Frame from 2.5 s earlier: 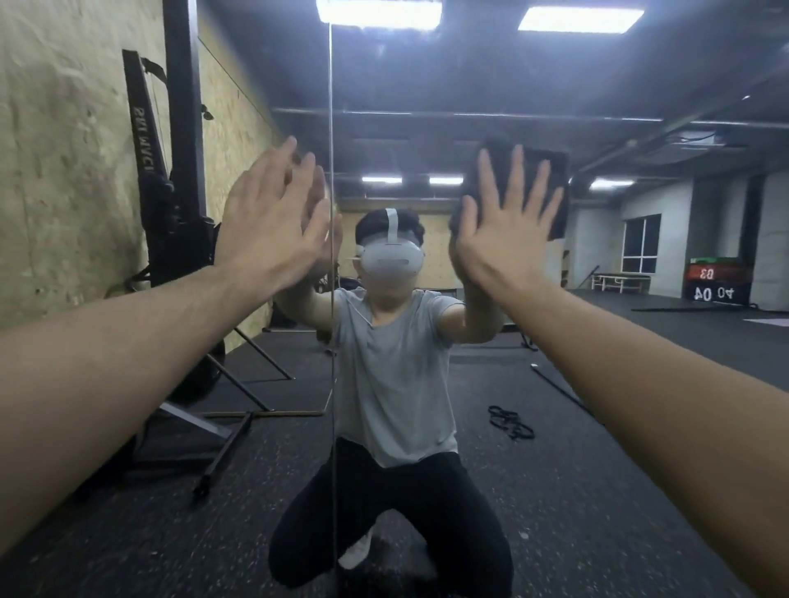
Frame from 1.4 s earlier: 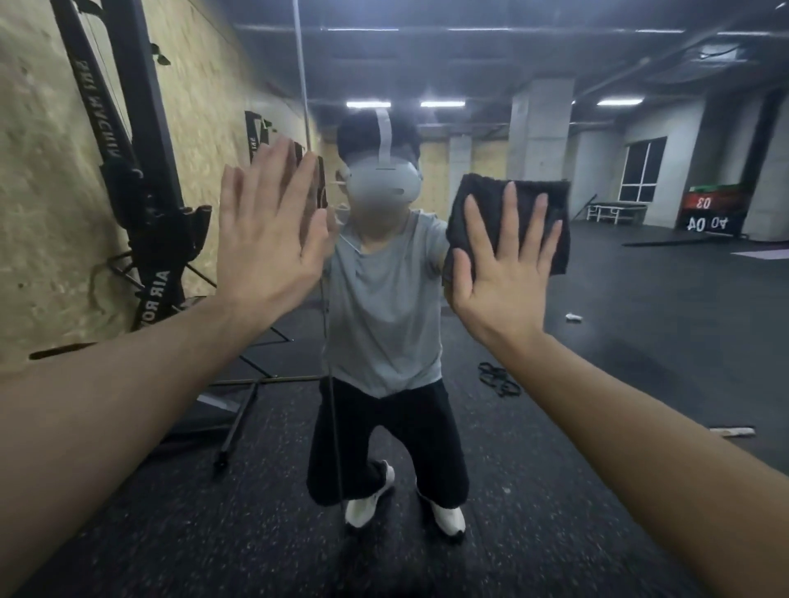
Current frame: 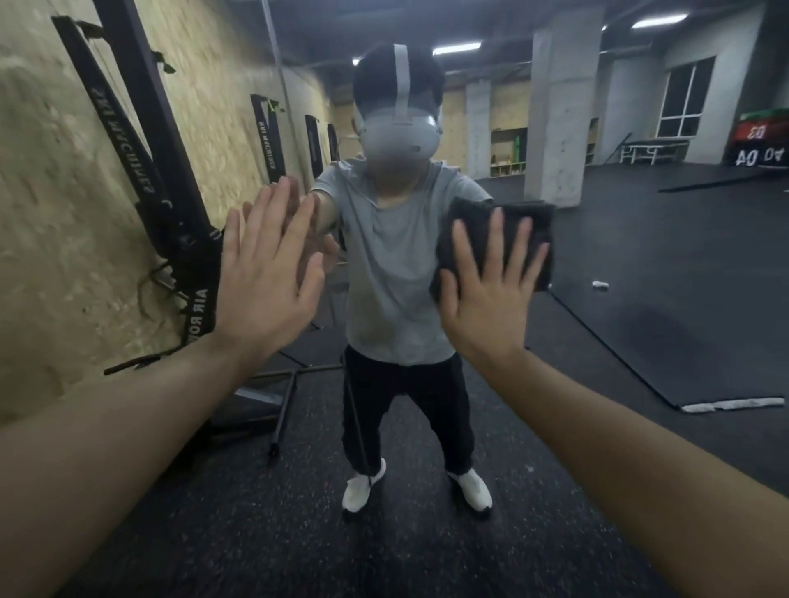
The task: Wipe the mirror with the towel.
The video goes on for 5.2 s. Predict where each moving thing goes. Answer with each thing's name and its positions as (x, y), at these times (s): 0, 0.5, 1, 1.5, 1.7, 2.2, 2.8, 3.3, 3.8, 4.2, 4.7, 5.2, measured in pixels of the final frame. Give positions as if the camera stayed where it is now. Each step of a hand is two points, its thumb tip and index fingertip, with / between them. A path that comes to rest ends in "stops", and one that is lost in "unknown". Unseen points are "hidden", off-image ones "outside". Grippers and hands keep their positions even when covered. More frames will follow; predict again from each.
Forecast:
folded dark gray towel: (496, 249) (285, 239) (584, 153) (397, 114) (303, 177) (442, 63) (571, 17) (328, 94) outside outside (283, 17) outside
left hand: (313, 252)/(300, 190) (224, 194)/(218, 127) (304, 173)/(288, 103) (239, 129)/(224, 66) (232, 125)/(226, 65) (242, 97)/(237, 52) (267, 51)/outside (262, 52)/outside (264, 48)/outside (253, 59)/(257, 16) (210, 41)/outside outside
right hand: (449, 264)/(461, 217) (246, 282)/(231, 243) (534, 182)/(545, 123) (343, 149)/(343, 75) (272, 233)/(249, 189) (406, 116)/(386, 55) (510, 33)/outside (295, 158)/(274, 105) (484, 17)/outside outside (242, 81)/outside outside

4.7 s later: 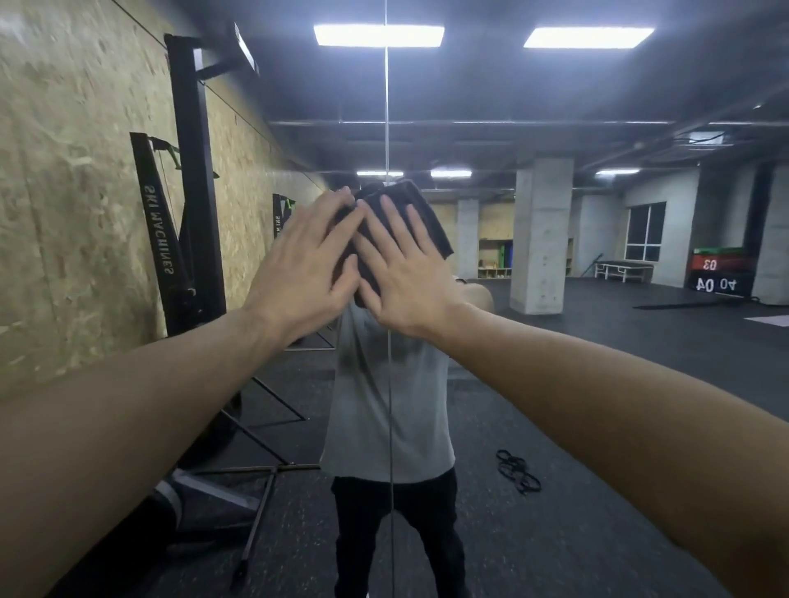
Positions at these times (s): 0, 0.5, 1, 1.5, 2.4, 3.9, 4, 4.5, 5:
folded dark gray towel: (397, 234) (578, 171) (521, 165) (417, 170) (550, 84) (440, 9) (404, 4) outside outside
left hand: (354, 256)/(359, 204) (410, 191)/(395, 149) (385, 196)/(385, 143) (374, 182)/(365, 125) (379, 141)/(371, 99) (371, 59)/(352, 10) (375, 49)/outside (400, 53)/outside (405, 36)/(389, 18)
right hand: (359, 271)/(359, 218) (538, 183)/(558, 128) (479, 173)/(506, 119) (381, 207)/(376, 161) (509, 83)/(538, 26) (391, 23)/outside (357, 29)/outside outside outside

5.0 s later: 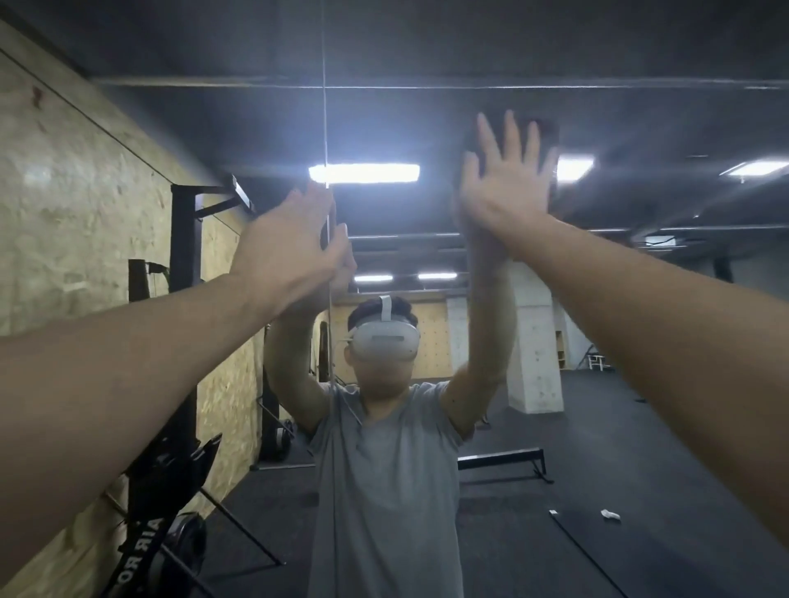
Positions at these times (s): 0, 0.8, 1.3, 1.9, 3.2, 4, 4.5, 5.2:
folded dark gray towel: (510, 160) (527, 153) (455, 125) (228, 167) (326, 228) (274, 132) (193, 136) (164, 113)
left hand: (342, 224)/(329, 208) (335, 226)/(327, 192) (314, 230)/(320, 199) (184, 251)/(195, 215) (178, 256)/(187, 216) (54, 215)/(79, 208) (80, 221)/(95, 220) (64, 244)/(95, 211)
right hand: (475, 159)/(488, 117) (493, 150)/(506, 113) (415, 128)/(426, 92) (189, 182)/(185, 144) (303, 220)/(307, 181) (235, 127)/(253, 84) (158, 151)/(155, 111) (116, 116)/(128, 70)

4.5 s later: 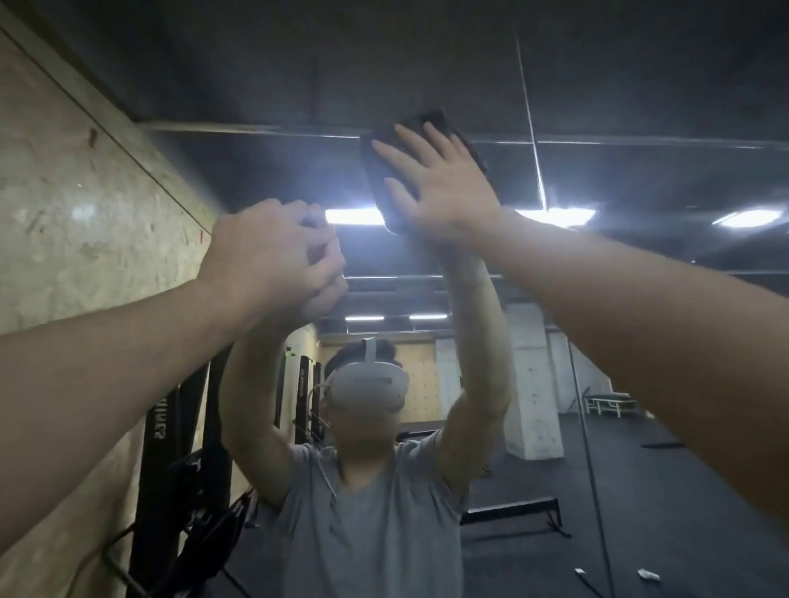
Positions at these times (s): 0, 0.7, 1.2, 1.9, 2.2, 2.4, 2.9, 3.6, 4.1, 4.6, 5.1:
folded dark gray towel: (422, 169) (390, 147) (477, 192) (314, 193) (338, 221) (466, 229) (516, 238) (318, 288) (541, 317) (330, 338) (315, 373)
left hand: (332, 247)/(320, 248) (329, 271)/(325, 239) (320, 261)/(322, 251) (210, 272)/(214, 228) (223, 275)/(217, 237) (237, 258)/(222, 244) (238, 258)/(221, 237) (210, 275)/(208, 258) (229, 306)/(221, 269) (155, 368)/(173, 303) (184, 394)/(193, 332)
right hand: (393, 182)/(380, 145) (352, 148)/(358, 107) (444, 191)/(442, 153) (271, 203)/(277, 158) (310, 240)/(299, 204) (433, 234)/(429, 195) (483, 239)/(493, 196) (280, 306)/(274, 259) (509, 316)/(523, 273) (282, 351)/(298, 292) (278, 411)/(275, 357)

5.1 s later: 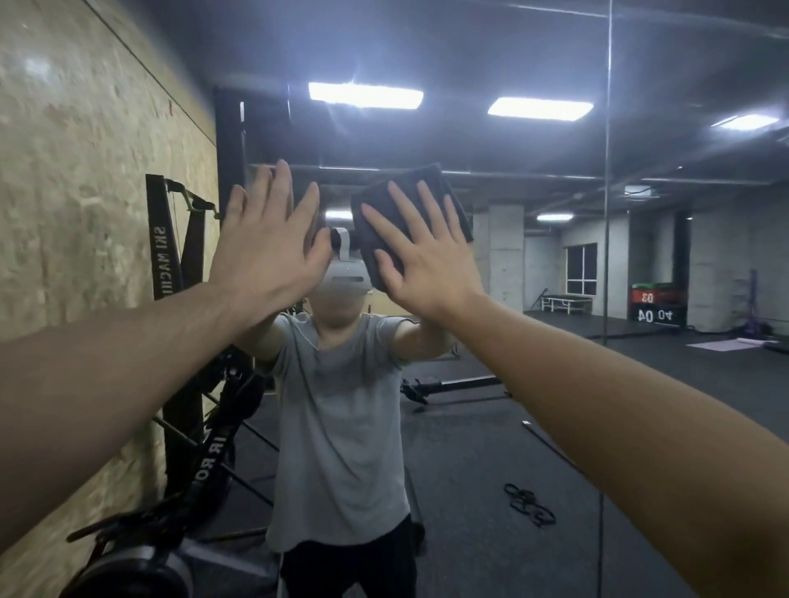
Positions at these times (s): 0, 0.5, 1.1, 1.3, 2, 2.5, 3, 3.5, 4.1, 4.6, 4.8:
folded dark gray towel: (411, 224) (568, 250) (352, 259) (360, 268) (591, 299) (355, 280) (394, 308) (598, 318) (363, 312) (392, 342) (514, 346)
left hand: (325, 230)/(307, 185) (355, 262)/(343, 217) (278, 268)/(275, 217) (297, 270)/(301, 228) (413, 288)/(412, 255) (285, 274)/(288, 233) (320, 287)/(324, 245) (410, 297)/(407, 259) (257, 313)/(262, 265) (306, 321)/(309, 273) (362, 327)/(363, 281)
right hand: (384, 253)/(374, 211) (541, 252)/(555, 213) (316, 288)/(313, 241) (333, 300)/(317, 261) (563, 301)/(578, 266) (314, 311)/(313, 260) (377, 338)/(357, 299) (573, 326)/(581, 288) (325, 339)/(329, 287) (376, 371)/(358, 333) (489, 367)/(484, 326)

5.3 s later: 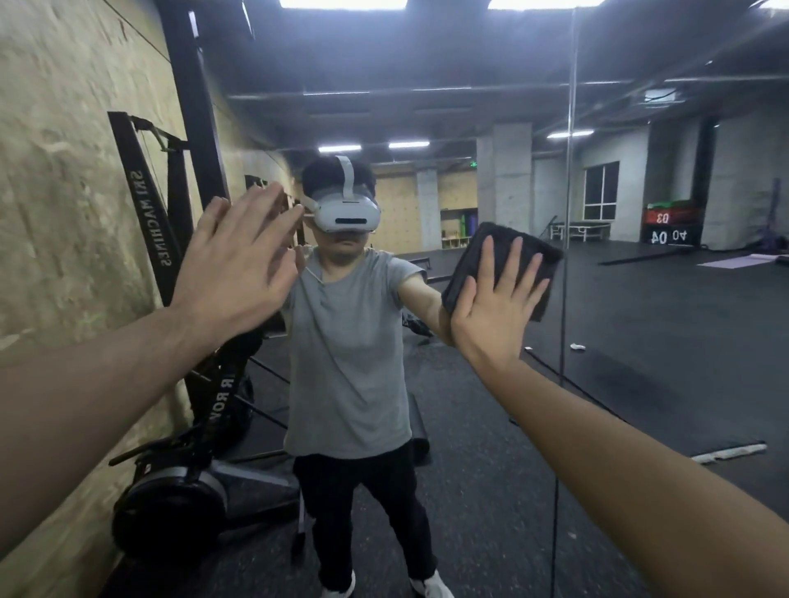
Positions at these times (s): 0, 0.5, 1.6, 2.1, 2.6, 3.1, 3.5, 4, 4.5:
folded dark gray towel: (503, 275) (263, 295) (482, 323) (235, 356) (392, 353) (552, 360) (394, 391) (220, 415) (464, 395)
left hand: (290, 251)/(290, 202) (203, 265)/(215, 214) (271, 327)/(273, 274) (172, 355)/(175, 302) (295, 358)/(299, 305) (377, 373)/(378, 325) (224, 392)/(233, 339) (165, 404)/(168, 351) (293, 416)/(291, 357)
right hand: (472, 280)/(491, 241) (230, 334)/(216, 291) (453, 327)/(476, 290) (206, 400)/(189, 355) (380, 379)/(360, 349) (525, 362)/(541, 327) (365, 396)/(386, 358) (191, 455)/(176, 420) (442, 417)/(436, 382)

